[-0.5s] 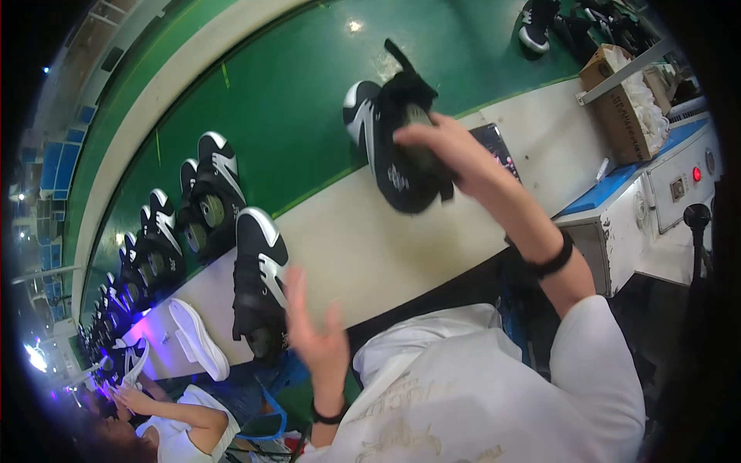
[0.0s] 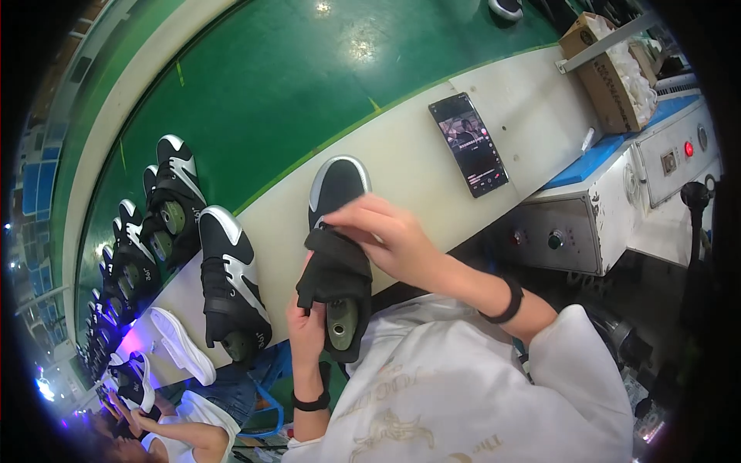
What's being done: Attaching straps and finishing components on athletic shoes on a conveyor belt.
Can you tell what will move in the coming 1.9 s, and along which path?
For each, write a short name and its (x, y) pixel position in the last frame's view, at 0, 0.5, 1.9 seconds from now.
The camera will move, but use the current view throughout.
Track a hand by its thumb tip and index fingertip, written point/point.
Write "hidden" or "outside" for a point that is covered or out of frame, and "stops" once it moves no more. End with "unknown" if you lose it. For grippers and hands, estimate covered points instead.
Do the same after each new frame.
black and white strapped sneaker: (337, 257) (343, 248) (343, 242)
left hand: (314, 291)/(318, 276) (274, 276)/(274, 267) (344, 291)/(320, 277)
right hand: (346, 228)/(333, 219) (340, 286)/(321, 258) (397, 269)/(366, 272)

